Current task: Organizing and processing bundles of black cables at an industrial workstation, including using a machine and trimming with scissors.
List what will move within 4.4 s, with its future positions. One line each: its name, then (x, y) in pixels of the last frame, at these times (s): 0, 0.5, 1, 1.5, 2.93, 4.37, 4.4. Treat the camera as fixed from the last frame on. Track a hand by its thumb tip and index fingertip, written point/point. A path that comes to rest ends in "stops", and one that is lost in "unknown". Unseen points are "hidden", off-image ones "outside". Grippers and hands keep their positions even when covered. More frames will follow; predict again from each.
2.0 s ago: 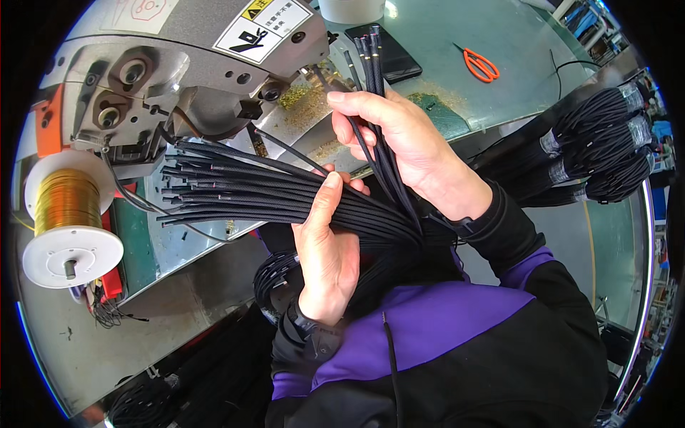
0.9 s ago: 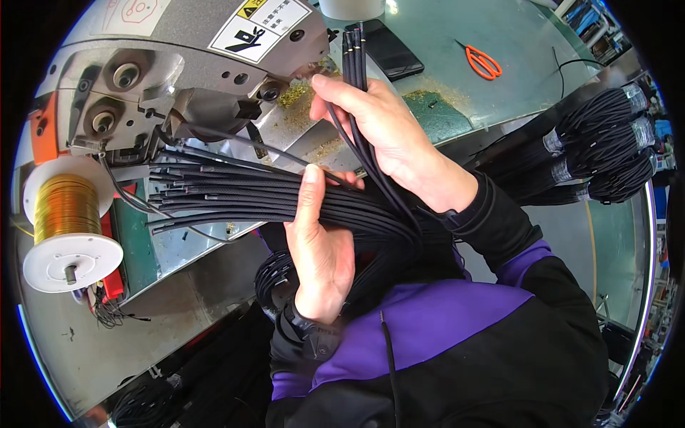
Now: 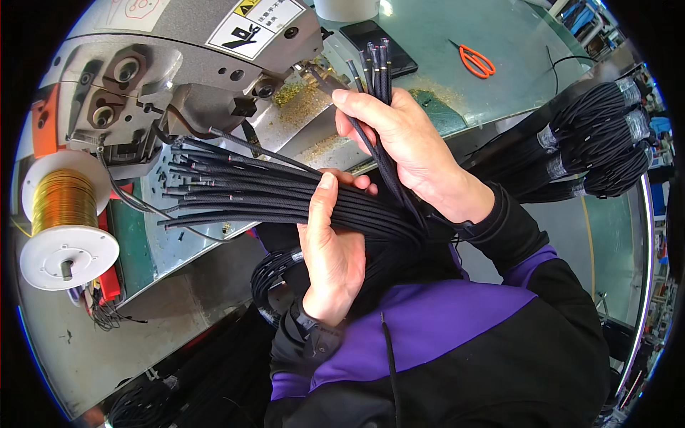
bundle of black cables: (310, 200) (311, 198) (306, 201) (306, 223) (243, 263) (285, 223) (286, 222)
orange-handled scissors: (473, 60) (473, 60) (473, 60) (473, 60) (319, 198) (463, 62) (463, 62)
left hand: (325, 180)/(337, 173) (334, 175)/(339, 171) (329, 173)/(328, 169) (306, 198)/(299, 190) (262, 242)/(256, 235) (269, 196)/(278, 194) (269, 195)/(278, 194)
right hand: (342, 94)/(345, 131) (325, 92)/(318, 117) (365, 174)/(366, 183) (490, 63)/(506, 56) (339, 208)/(351, 185) (321, 90)/(319, 124) (320, 90)/(318, 123)

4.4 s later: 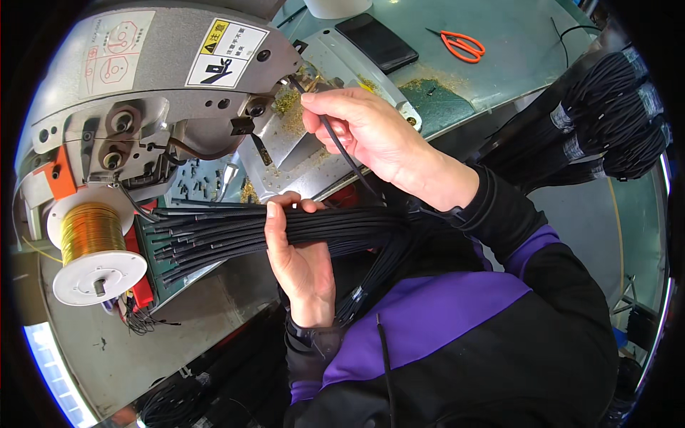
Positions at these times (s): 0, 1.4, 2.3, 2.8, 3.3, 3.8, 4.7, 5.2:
bundle of black cables: (291, 229) (310, 207) (319, 208) (314, 227) (328, 218) (317, 213) (312, 222) (304, 210)
left hand: (274, 205)/(284, 202) (336, 177)/(332, 174) (338, 182)/(337, 168) (320, 202)/(325, 189) (354, 188)/(358, 178) (324, 188)/(329, 179) (331, 197)/(341, 193) (316, 187)/(319, 184)
right hand: (308, 100)/(310, 133) (316, 154)/(325, 176) (302, 155)/(317, 165) (321, 113)/(326, 151) (330, 130)/(337, 161) (313, 103)/(312, 134) (309, 91)/(317, 122) (347, 131)/(366, 158)

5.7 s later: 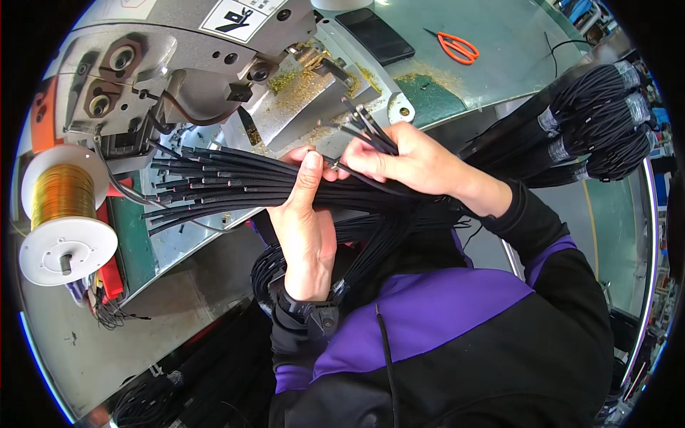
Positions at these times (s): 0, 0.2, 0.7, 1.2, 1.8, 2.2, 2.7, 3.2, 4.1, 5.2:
bundle of black cables: (291, 184) (291, 185) (295, 186) (293, 190) (291, 194) (281, 198) (263, 212) (268, 207) (265, 225) (265, 261)
left hand: (311, 160)/(305, 152) (324, 162)/(314, 152) (336, 166)/(326, 152) (337, 169)/(328, 156) (328, 178)/(322, 164) (294, 168)/(292, 163) (238, 191)/(245, 190) (247, 184)/(255, 184) (208, 209)/(226, 196) (217, 250)/(229, 245)
right hand: (354, 164)/(358, 175) (352, 166)/(361, 167) (355, 174)/(359, 174) (361, 175)/(366, 179) (358, 189)/(362, 210) (348, 165)/(356, 187) (324, 82)/(322, 117) (321, 84)/(326, 118) (484, 164)/(497, 130) (349, 287)/(342, 278)

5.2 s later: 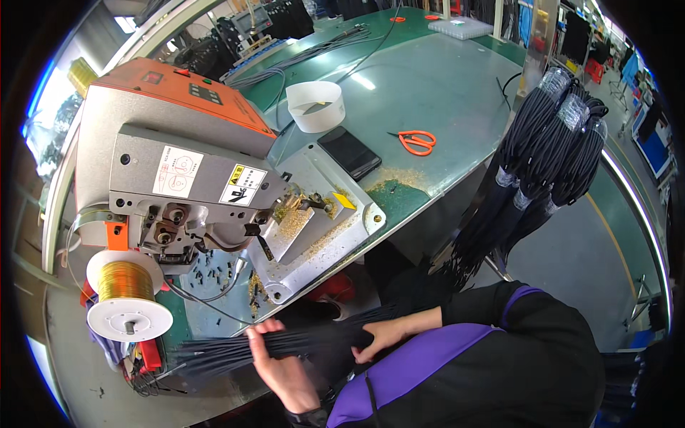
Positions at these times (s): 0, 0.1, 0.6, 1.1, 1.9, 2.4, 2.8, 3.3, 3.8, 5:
bundle of black cables: (287, 345) (277, 354) (285, 345) (296, 324) (307, 286) (288, 294) (303, 280) (295, 287) (290, 287) (297, 291)
left hand: (248, 335)/(257, 331) (225, 342)/(234, 339) (239, 324)/(248, 322) (262, 299)/(272, 301) (321, 273)/(325, 268) (284, 279)/(292, 275) (319, 263)/(317, 255) (313, 270)/(314, 268) (295, 272)/(308, 270) (340, 300)/(310, 279)
right hand: (361, 363)/(357, 357) (373, 367)/(369, 361) (353, 371)/(353, 356) (339, 370)/(359, 363) (314, 253)/(324, 262) (297, 208)/(300, 232) (301, 239)/(313, 256) (294, 214)/(302, 240) (295, 206)/(302, 232) (296, 258)/(309, 274)

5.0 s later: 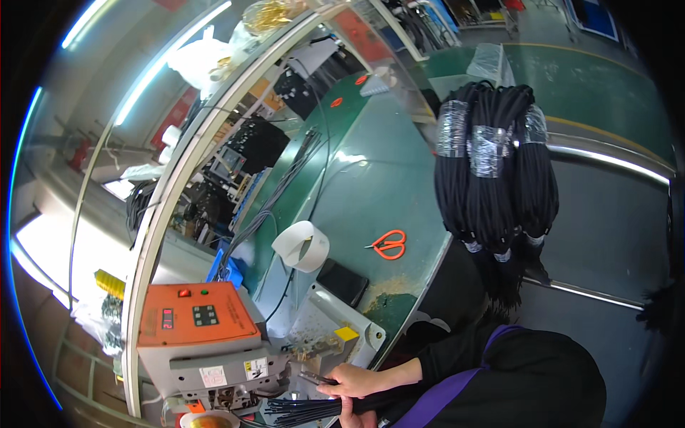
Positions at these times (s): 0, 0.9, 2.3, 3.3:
bundle of black cables: (332, 408) (323, 427) (337, 412) hidden
left hand: (368, 405)/(345, 393) (329, 421)/(342, 419) (323, 405)/(334, 406) (328, 399)/(337, 401)
right hand: (320, 389)/(337, 395) (305, 368)/(320, 383) outside (426, 381)/(405, 384)

